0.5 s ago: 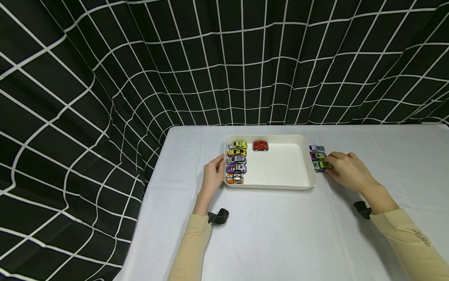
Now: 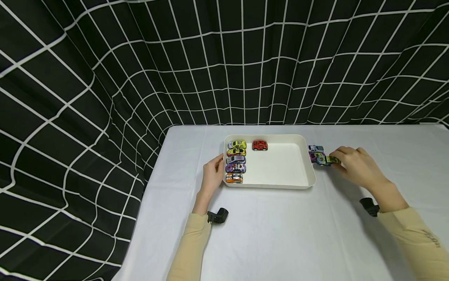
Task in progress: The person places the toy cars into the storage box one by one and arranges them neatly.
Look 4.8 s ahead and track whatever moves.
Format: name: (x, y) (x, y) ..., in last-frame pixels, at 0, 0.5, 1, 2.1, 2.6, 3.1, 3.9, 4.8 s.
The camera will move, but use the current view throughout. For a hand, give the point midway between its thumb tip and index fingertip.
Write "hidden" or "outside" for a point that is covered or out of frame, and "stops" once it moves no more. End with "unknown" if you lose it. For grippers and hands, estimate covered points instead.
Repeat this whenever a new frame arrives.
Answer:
green and gray toy car: (327, 160) (317, 151) (295, 149) (269, 150) (264, 152) stops
right hand: (336, 161) (327, 153) (305, 150) (278, 151) (272, 153) stops

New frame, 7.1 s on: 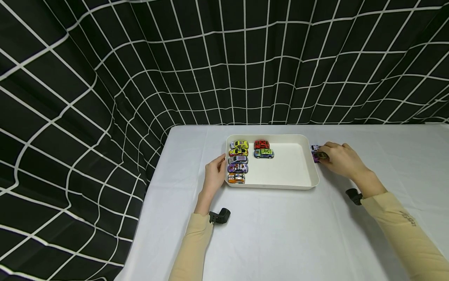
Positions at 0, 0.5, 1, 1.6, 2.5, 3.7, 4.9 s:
purple and green toy car: (321, 157) (321, 157) (321, 157) (324, 153) (316, 151) (288, 153) (267, 159)
right hand: (324, 157) (325, 157) (326, 157) (333, 154) (325, 151) (297, 155) (276, 161)

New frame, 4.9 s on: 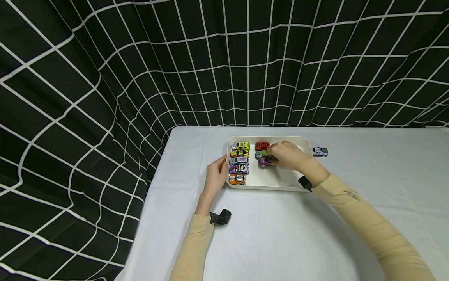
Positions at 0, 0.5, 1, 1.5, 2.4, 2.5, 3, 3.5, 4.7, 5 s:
right hand: (277, 163) (276, 164) (275, 165) (275, 165) (282, 155) (285, 154) (302, 151) (318, 152) (322, 151) (322, 152)

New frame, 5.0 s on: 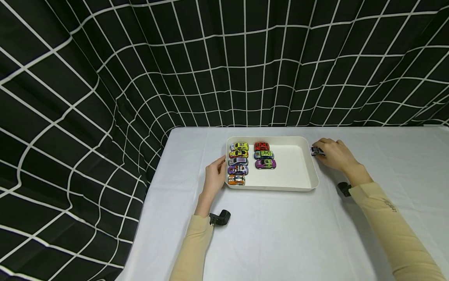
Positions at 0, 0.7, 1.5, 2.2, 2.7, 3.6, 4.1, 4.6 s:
white and dark gray toy car: (319, 151) (318, 150) (321, 147) (306, 151) (293, 157) (273, 170) (267, 173) (265, 174)
right hand: (321, 151) (322, 150) (330, 147) (314, 152) (302, 159) (281, 171) (275, 174) (272, 176)

